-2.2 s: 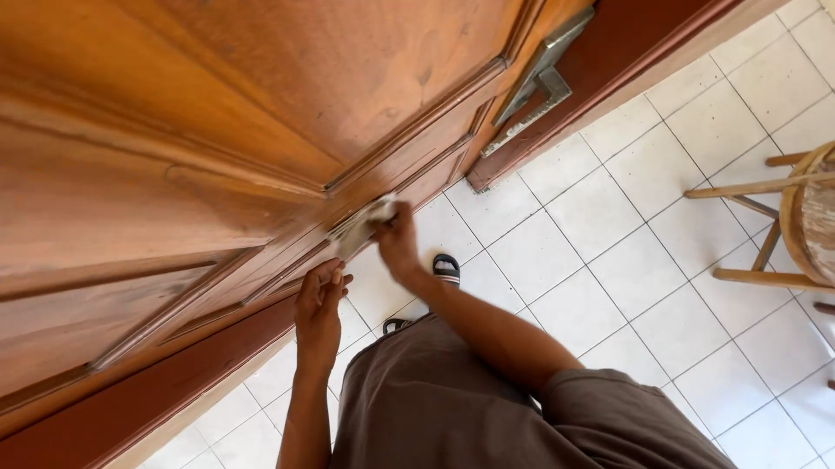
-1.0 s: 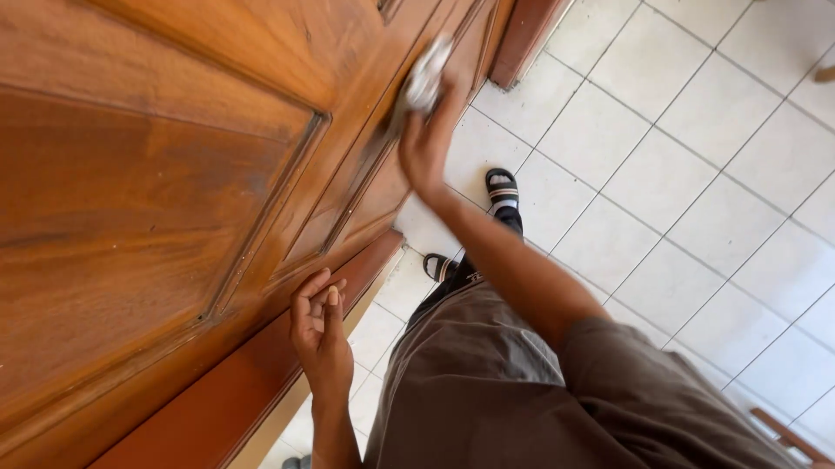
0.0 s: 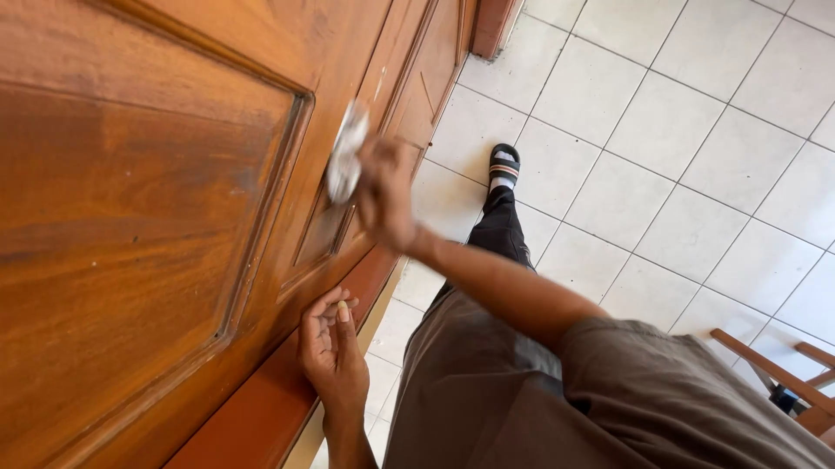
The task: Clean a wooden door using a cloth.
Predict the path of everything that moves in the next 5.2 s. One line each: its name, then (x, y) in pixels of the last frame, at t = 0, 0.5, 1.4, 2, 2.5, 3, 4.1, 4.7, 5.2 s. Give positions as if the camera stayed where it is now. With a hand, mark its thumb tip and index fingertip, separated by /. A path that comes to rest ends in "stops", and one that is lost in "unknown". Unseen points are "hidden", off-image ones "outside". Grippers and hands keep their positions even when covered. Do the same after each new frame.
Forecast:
white cleaning cloth: (346, 154) (320, 264) (397, 165) (453, 108) (439, 137) (406, 188) (377, 189) (347, 233) (161, 322)
left hand: (346, 308)/(342, 290) (335, 313)/(323, 301) (398, 304)/(383, 283) (427, 276)/(414, 256) (442, 258)/(432, 239) (404, 282)/(404, 270) (392, 295)/(392, 285) (382, 320)/(384, 307) (370, 351)/(373, 339)
right hand: (355, 176)/(350, 159) (324, 279)/(319, 275) (404, 185)/(402, 162) (453, 130)/(459, 110) (437, 153)/(446, 122) (426, 172)/(426, 150) (379, 181)/(383, 151) (366, 229)/(352, 210) (190, 343)/(164, 357)

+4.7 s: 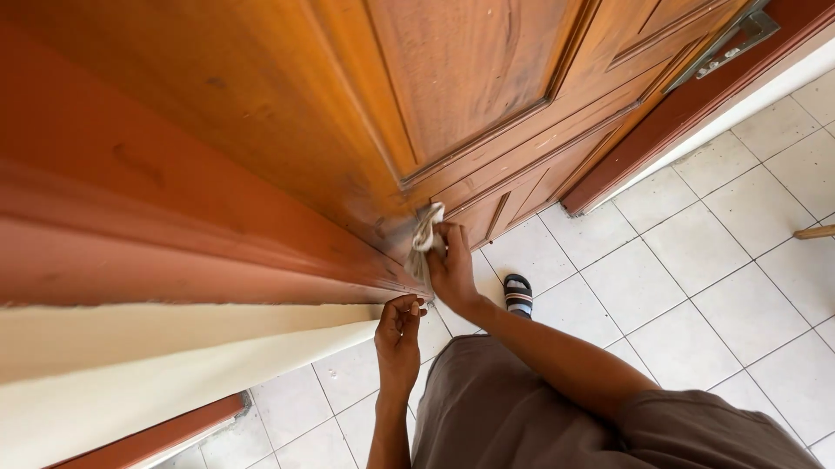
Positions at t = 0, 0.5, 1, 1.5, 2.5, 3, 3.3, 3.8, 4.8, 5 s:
white cleaning cloth: (425, 237) (343, 199) (353, 196) (358, 156) outside (251, 40) (184, 5) (320, 191) (307, 177) outside
left hand: (416, 307)/(419, 301) (400, 319)/(405, 314) (422, 305)/(424, 297) (424, 316)/(415, 306) (354, 266)/(273, 276) (354, 260)/(279, 274) (352, 255)/(281, 271) (361, 277)/(281, 263) (399, 280)/(300, 246) (358, 267)/(312, 270)
right hand: (438, 243)/(440, 224) (339, 223)/(329, 218) (348, 225)/(341, 221) (374, 191)/(344, 186) (272, 64)/(204, 64) (303, 108)/(253, 90) (254, 62)/(198, 53) (346, 205)/(311, 187) (392, 258)/(299, 134) (253, 139)/outside

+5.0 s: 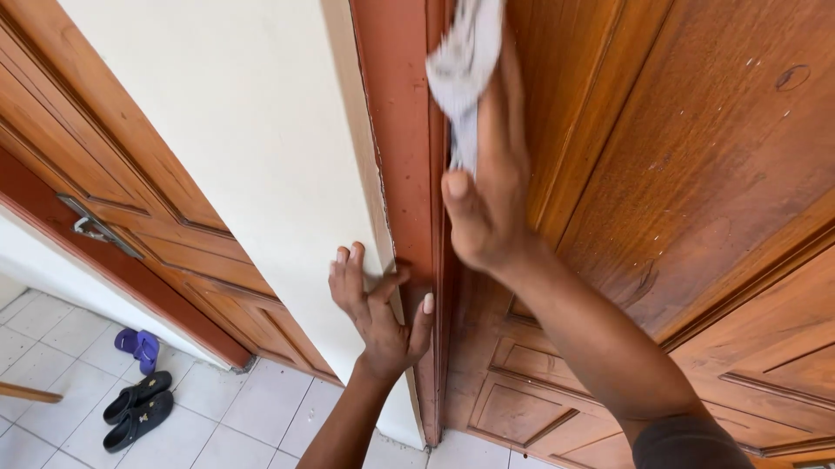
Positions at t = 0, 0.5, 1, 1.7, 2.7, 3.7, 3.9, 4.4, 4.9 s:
white cleaning cloth: (466, 65) outside outside outside (376, 115) (400, 161) (380, 240) (401, 258) (429, 278)
left hand: (424, 292)/(402, 270) (367, 182)/(359, 155) (342, 188)/(301, 144) (327, 190)/(299, 148) (302, 286)/(324, 198) (310, 288)/(327, 209) (316, 277)/(325, 206) (342, 271)/(325, 206) (348, 269)/(317, 210)
right hand: (460, 191)/(487, 71) (398, 117)/outside (341, 86)/outside outside (328, 202)/(353, 133) (332, 232)/(398, 174) (331, 261)/(394, 223) (355, 281)/(422, 238) (376, 315)/(435, 266)

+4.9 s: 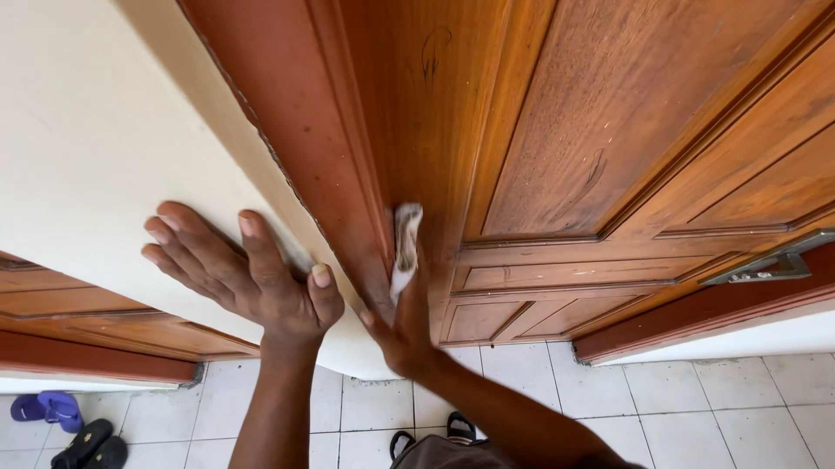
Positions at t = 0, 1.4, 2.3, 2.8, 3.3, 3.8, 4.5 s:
white cleaning cloth: (406, 248) (336, 242) (392, 308) (403, 294) (392, 285) (378, 301) (404, 308)
left hand: (314, 273)/(246, 215) (250, 314)/(212, 264) (346, 360)/(362, 320) (329, 364)/(330, 318) (325, 361)/(319, 328) (313, 349)/(318, 314) (306, 338)/(311, 302)
right hand: (364, 311)/(406, 232) (309, 277)/(298, 272) (384, 336)/(377, 336) (398, 317)/(418, 311) (404, 342)/(406, 283) (387, 353)/(394, 302) (394, 338)/(405, 308)

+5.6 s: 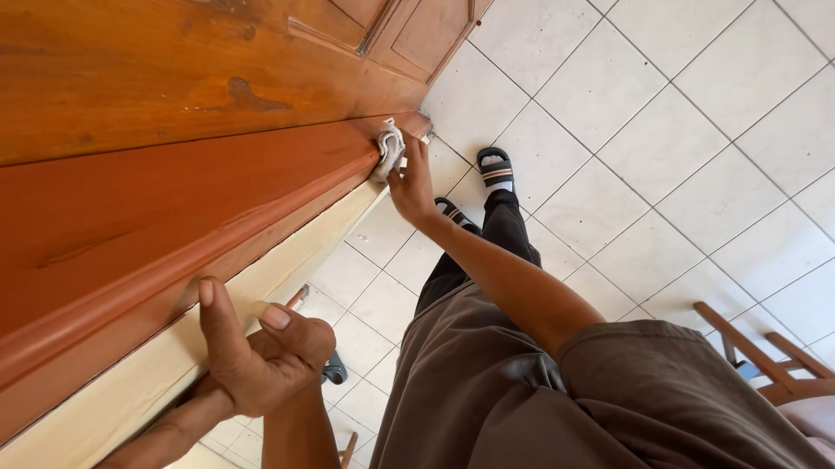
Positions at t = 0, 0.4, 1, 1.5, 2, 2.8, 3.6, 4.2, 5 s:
white cleaning cloth: (389, 150) (369, 165) (398, 150) (410, 118) (404, 130) (389, 159) (418, 143) (403, 121) (346, 148)
left hand: (259, 312)/(205, 297) (294, 287)/(242, 271) (297, 305)/(246, 296) (431, 283)/(433, 263) (405, 250)/(404, 235) (400, 242)/(405, 232) (408, 249)/(401, 235) (411, 249)/(402, 229) (404, 246)/(402, 230)
right hand: (391, 172)/(390, 130) (370, 191)/(378, 155) (397, 171)/(405, 143) (422, 140)/(414, 125) (408, 140)/(407, 132) (404, 171)/(396, 162) (419, 145)/(416, 138) (389, 133)/(394, 115) (351, 148)/(354, 118)

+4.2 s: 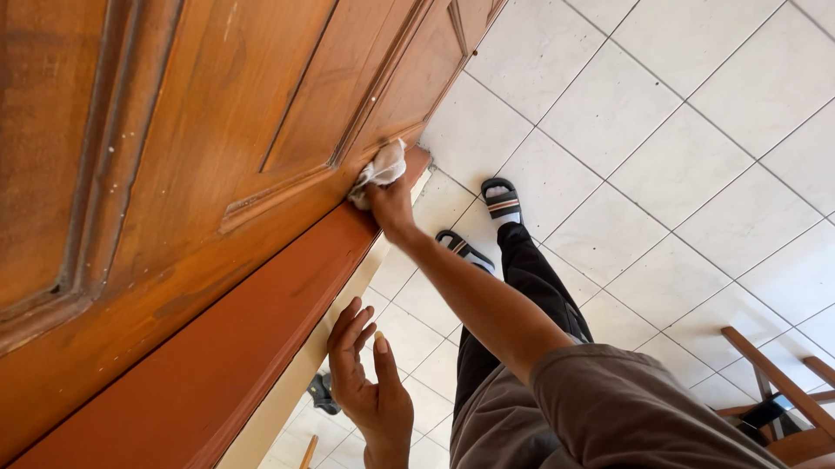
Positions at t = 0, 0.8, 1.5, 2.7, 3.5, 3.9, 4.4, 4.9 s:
white cleaning cloth: (380, 172) (312, 214) (359, 193) (245, 229) (145, 351) (192, 367) (219, 340) (98, 407)
left hand: (377, 334)/(368, 311) (369, 333)/(368, 314) (373, 341)/(368, 326) (179, 452)/outside (220, 390)/(126, 449) (223, 395)/(137, 443) (216, 403)/(129, 457) (221, 408)/(138, 430)
right hand: (365, 185)/(370, 167) (317, 215)/(321, 182) (352, 206)/(353, 179) (272, 282)/(237, 254) (169, 392)/(122, 310) (224, 377)/(171, 380) (219, 344)/(173, 304) (156, 397)/outside

